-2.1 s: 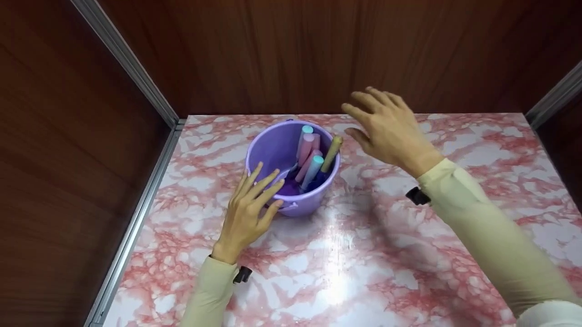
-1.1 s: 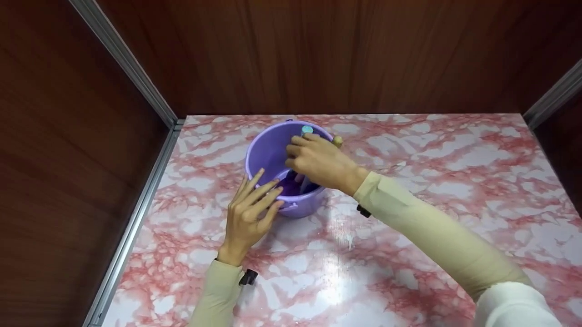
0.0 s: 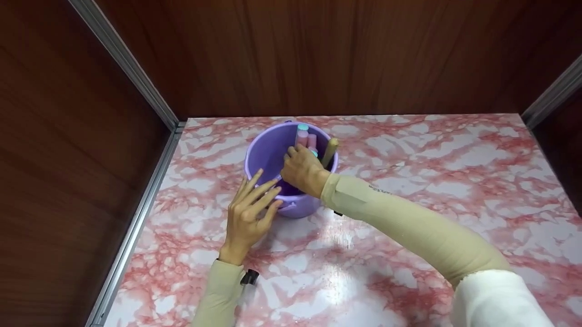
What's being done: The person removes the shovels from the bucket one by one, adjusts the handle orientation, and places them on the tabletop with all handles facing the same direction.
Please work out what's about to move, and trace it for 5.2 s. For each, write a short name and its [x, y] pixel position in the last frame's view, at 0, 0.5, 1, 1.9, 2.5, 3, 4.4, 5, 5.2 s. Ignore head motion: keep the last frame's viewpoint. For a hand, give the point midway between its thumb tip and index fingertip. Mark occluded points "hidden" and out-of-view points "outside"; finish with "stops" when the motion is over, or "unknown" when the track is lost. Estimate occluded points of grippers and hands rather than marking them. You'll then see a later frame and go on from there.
light blue pointed toy trowel: [314, 154] [311, 149] [309, 150] [334, 137] [356, 125] [376, 127] [351, 184] [346, 189] [345, 189]
right hand: [298, 172] [301, 172] [304, 164] [341, 125] [378, 124] [400, 137] [352, 195] [348, 200] [347, 198]

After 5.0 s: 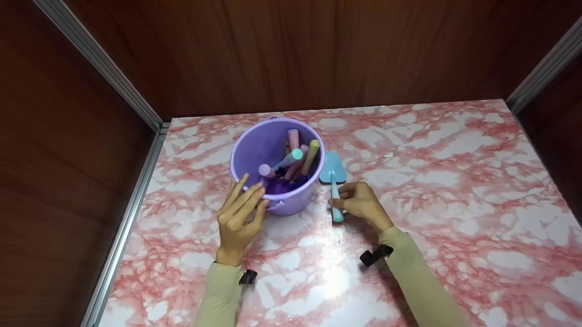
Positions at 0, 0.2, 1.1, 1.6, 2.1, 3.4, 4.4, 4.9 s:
light blue pointed toy trowel: [334, 184] [333, 185] [332, 190] [331, 203] stops
light blue rounded toy shovel: [285, 163] [285, 163] [285, 163] [285, 163] [285, 163] hidden [274, 156] [284, 146]
right hand: [338, 194] [337, 193] [338, 194] [346, 165] [326, 125] [283, 162] [283, 151] [295, 146]

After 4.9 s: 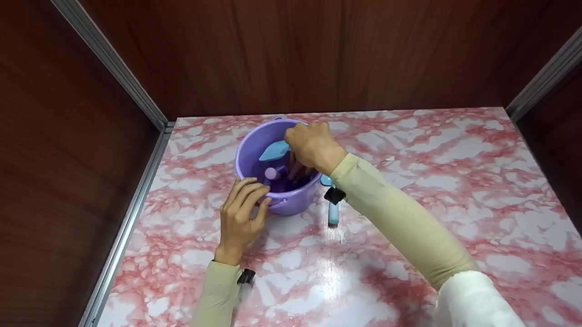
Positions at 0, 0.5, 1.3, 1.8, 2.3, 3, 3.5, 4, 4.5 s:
light blue rounded toy shovel: [289, 145] [307, 137] [334, 124] [357, 137] [369, 162] [370, 182] [375, 183] [368, 182] [367, 182]
right hand: [300, 146] [315, 141] [349, 137] [359, 149] [366, 169] [368, 188] stops

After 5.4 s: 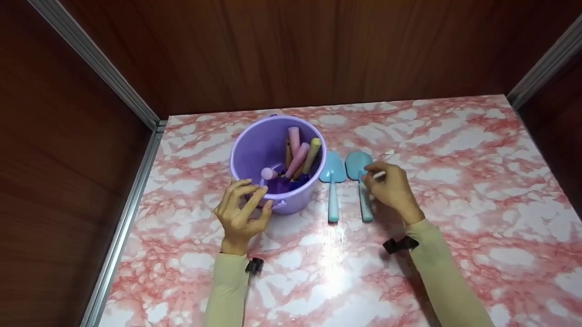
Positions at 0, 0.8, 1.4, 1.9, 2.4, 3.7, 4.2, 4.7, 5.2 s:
purple square shovel with pink handle: [270, 174] [270, 174] [270, 174] [270, 174] [269, 172] [285, 147] [303, 143] [330, 145] [351, 149]
right hand: [367, 170] [300, 140] [265, 153] [271, 163] [275, 162] [304, 144] [325, 151] [348, 160] [367, 163]

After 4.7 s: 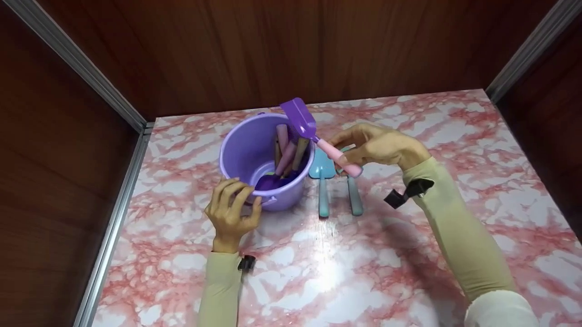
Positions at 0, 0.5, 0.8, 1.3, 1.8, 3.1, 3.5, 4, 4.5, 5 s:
purple square shovel with pink handle: [317, 140] [338, 144] [351, 147] [368, 154] [376, 165] [377, 174] [378, 174] [377, 176] [376, 175] [379, 166]
right hand: [336, 155] [355, 157] [365, 161] [377, 167] [384, 176] [385, 182] [385, 183] [385, 190] [387, 187] [370, 147]

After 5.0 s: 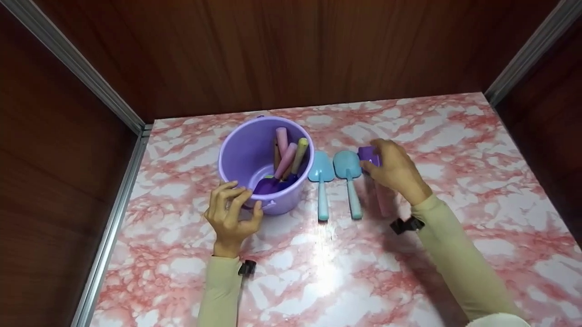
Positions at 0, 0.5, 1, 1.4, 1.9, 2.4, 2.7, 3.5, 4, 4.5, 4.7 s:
purple scoop shovel with pink handle: [276, 178] [276, 178] [276, 178] [275, 182] [274, 183] [273, 180] [275, 170] [281, 140] [321, 123] [361, 126] [372, 132]
right hand: [370, 151] [301, 123] [276, 156] [280, 163] [278, 165] [277, 158] [280, 151] [295, 132] [336, 120] [379, 131] [385, 137]

